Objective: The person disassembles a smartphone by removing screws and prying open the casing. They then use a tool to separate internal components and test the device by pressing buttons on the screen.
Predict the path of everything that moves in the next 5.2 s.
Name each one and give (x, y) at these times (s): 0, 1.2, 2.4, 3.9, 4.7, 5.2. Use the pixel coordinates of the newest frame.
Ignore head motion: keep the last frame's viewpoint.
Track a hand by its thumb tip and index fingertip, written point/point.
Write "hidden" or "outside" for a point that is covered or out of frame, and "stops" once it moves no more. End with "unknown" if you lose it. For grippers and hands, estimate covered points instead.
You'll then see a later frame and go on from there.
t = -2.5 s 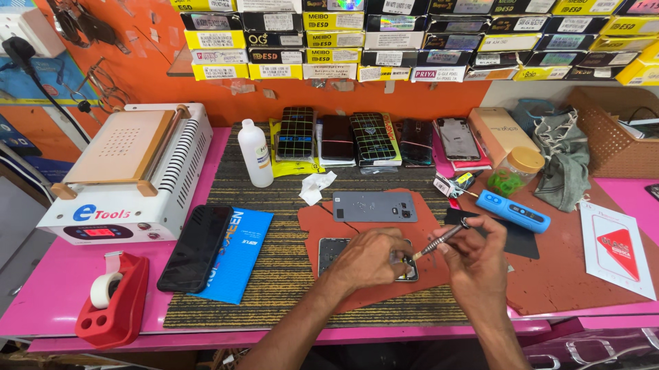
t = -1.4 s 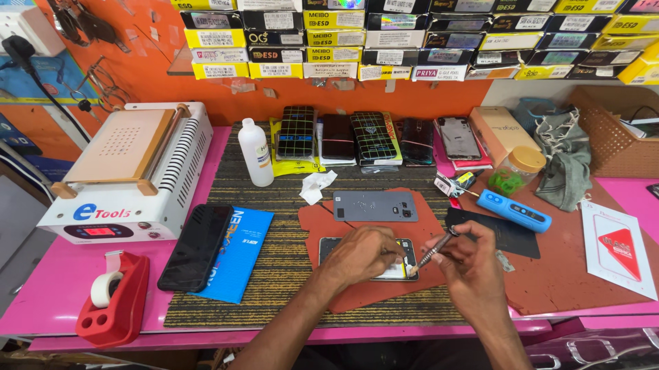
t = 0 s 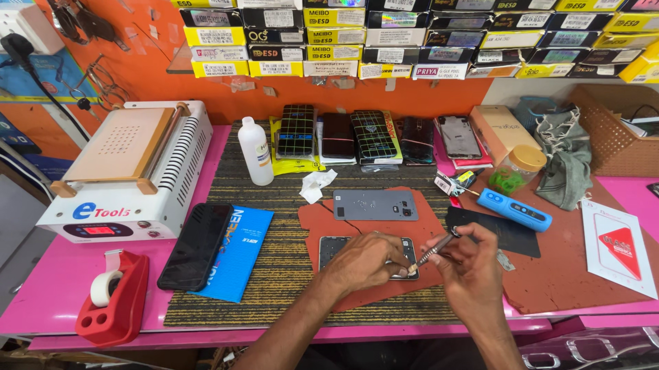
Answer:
silver precision screwdriver: (433, 250) (446, 249) (441, 225) (424, 219) stops
left hand: (401, 274)/(409, 270) (400, 250)/(405, 248) (371, 216)/(380, 211) (392, 236)/(398, 235) (393, 242)/(401, 238) (393, 242)/(400, 237)
right hand: (434, 256)/(458, 230) (436, 258)/(463, 232) (432, 231)/(460, 210) (422, 224)/(445, 202) (418, 225)/(440, 202) (413, 223)/(435, 198)

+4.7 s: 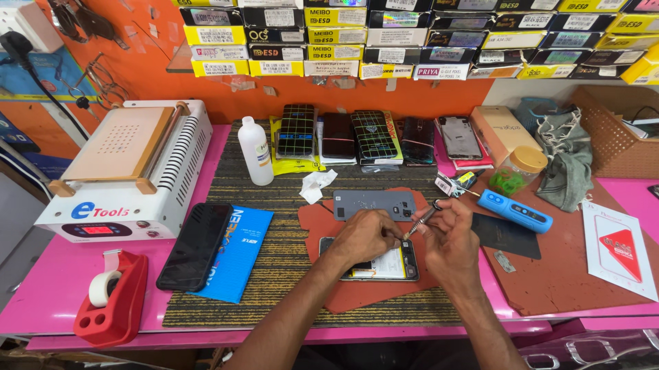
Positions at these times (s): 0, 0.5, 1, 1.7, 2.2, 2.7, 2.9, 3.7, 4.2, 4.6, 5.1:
smartphone with back cover removed: (369, 260) (369, 260) (369, 260) (369, 260) (367, 259) (355, 244) (348, 236) (377, 235) (374, 234) (365, 232) (364, 232)
silver precision screwdriver: (421, 221) (420, 219) (428, 218) (452, 238) (458, 235) (469, 244) stops
small thin metal pry blade: (505, 262) (505, 262) (505, 262) (505, 262) hidden hidden hidden hidden (469, 253) (419, 250) (410, 246)
left hand: (393, 242)/(402, 238) (393, 242)/(400, 237) (400, 244)/(403, 239) (355, 209)/(365, 206) (335, 289)/(342, 220) (346, 264)/(326, 199) (358, 236)/(327, 181) (389, 218)/(382, 207) (379, 218)/(372, 207) (367, 216)/(364, 203) (368, 221)/(366, 203)
right hand: (419, 225)/(441, 202) (413, 223)/(436, 198) (426, 221)/(451, 198) (447, 250)/(443, 215) (446, 247)/(453, 217) (491, 258)/(501, 242) (492, 261)/(502, 247) (493, 260)/(504, 255) (476, 259)/(468, 249) (418, 259)/(418, 244) (410, 254)/(412, 238)

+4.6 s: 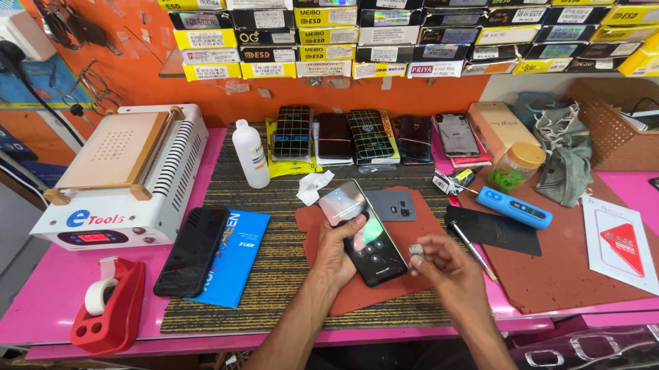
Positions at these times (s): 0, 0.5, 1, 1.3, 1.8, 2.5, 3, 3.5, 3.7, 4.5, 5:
smartphone with back cover removed: (362, 233) (362, 234) (364, 234) (361, 233) (361, 234) (362, 234) (363, 234) (362, 234) (361, 234) (395, 253) (398, 252)
small thin metal pry blade: (416, 252) (408, 248) (405, 247) (399, 250) (399, 251) (405, 255) (406, 256) (400, 259) (401, 258) (437, 224) (438, 235)
left hand: (364, 217)/(361, 205) (365, 223)/(363, 204) (367, 220)/(368, 208) (368, 219)/(369, 209) (368, 219)/(370, 210) (365, 216)/(364, 202) (367, 217)/(369, 208) (371, 218)/(371, 210) (371, 219)/(371, 210) (406, 276)/(415, 225) (413, 282)/(411, 216)
right hand: (416, 260)/(417, 245) (408, 256)/(410, 239) (409, 256)/(409, 240) (403, 258)/(405, 245) (404, 259)/(406, 246) (413, 262)/(413, 252) (412, 264)/(413, 254) (405, 268)/(407, 262) (406, 267)/(408, 260) (448, 230)/(451, 217) (449, 240)/(451, 228)

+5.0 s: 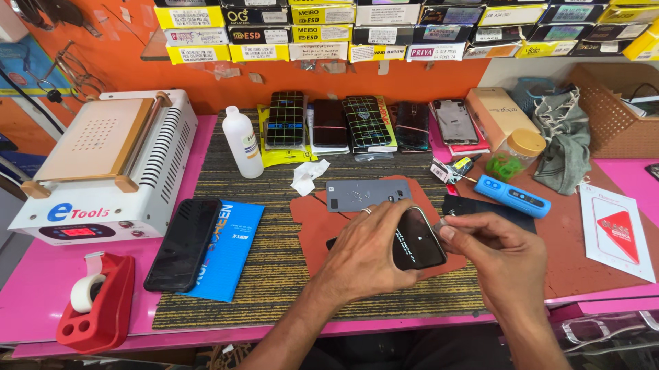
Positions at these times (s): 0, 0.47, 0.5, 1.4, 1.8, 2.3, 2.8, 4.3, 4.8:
smartphone with back cover removed: (396, 244) (395, 245) (395, 245) (389, 240) (389, 242) (384, 244) (378, 242) (378, 239) (369, 238)
small thin metal pry blade: (440, 226) (437, 229) (437, 229) (431, 225) (427, 224) (408, 235) (399, 238) (407, 244) (394, 239)
left hand: (413, 274)/(411, 206) (411, 276)/(411, 213) (411, 276)/(411, 213) (419, 268)/(400, 201) (415, 218)/(378, 172) (395, 207)/(366, 191) (390, 208)/(356, 194) (389, 204)/(346, 194) (380, 202)/(338, 198)
right hand: (450, 231)/(452, 218) (448, 237)/(450, 222) (447, 237)/(450, 222) (433, 236)/(435, 225) (440, 230)/(442, 217) (413, 243)/(415, 230) (404, 244)/(407, 233) (411, 248)/(414, 237) (398, 248)/(400, 239)

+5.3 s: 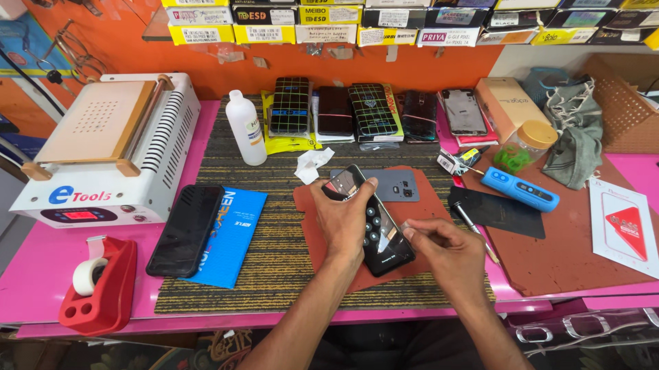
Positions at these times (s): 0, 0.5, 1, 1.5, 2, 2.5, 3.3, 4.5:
smartphone with back cover removed: (372, 221) (372, 220) (370, 218) (372, 219) (413, 213) (416, 232) (414, 225) (412, 222)
small thin metal pry blade: (405, 226) (404, 225) (401, 230) (406, 230) (461, 219) (464, 216) (469, 209) (442, 211)
left hand: (374, 181)/(335, 180) (376, 181)/(336, 180) (375, 181)/(336, 179) (379, 180)/(339, 177) (420, 240)/(405, 181) (397, 228)/(370, 182) (425, 251)/(418, 180) (425, 248)/(415, 180)
right hand: (410, 233)/(410, 222) (410, 232)/(410, 222) (405, 240)/(406, 230) (414, 236)/(418, 219) (467, 225)/(465, 211) (453, 233)/(458, 217) (480, 220)/(486, 202) (449, 218)/(455, 207)

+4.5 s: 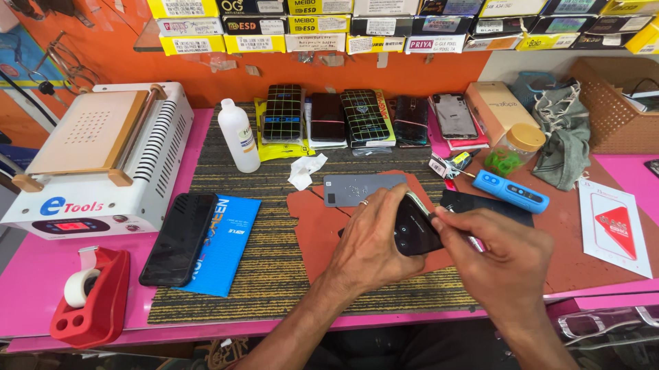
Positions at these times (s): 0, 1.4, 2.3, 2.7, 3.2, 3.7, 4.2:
smartphone with back cover removed: (404, 228) (403, 222) (391, 220) (392, 239) (394, 240) (390, 238) (373, 251)
small thin metal pry blade: (432, 217) (445, 220) (424, 216) (430, 206) (431, 204) (423, 205) (423, 235)
left hand: (418, 254)/(405, 187) (423, 251)/(397, 177) (408, 248)/(385, 176) (423, 246)/(387, 172) (424, 242)/(383, 174) (417, 240)/(380, 179) (384, 204)/(371, 191)
right hand: (440, 224)/(444, 213) (455, 228)/(455, 211) (438, 225)/(438, 210) (442, 210)/(441, 197) (438, 205)/(442, 194) (429, 208)/(432, 196) (427, 229)/(424, 221)

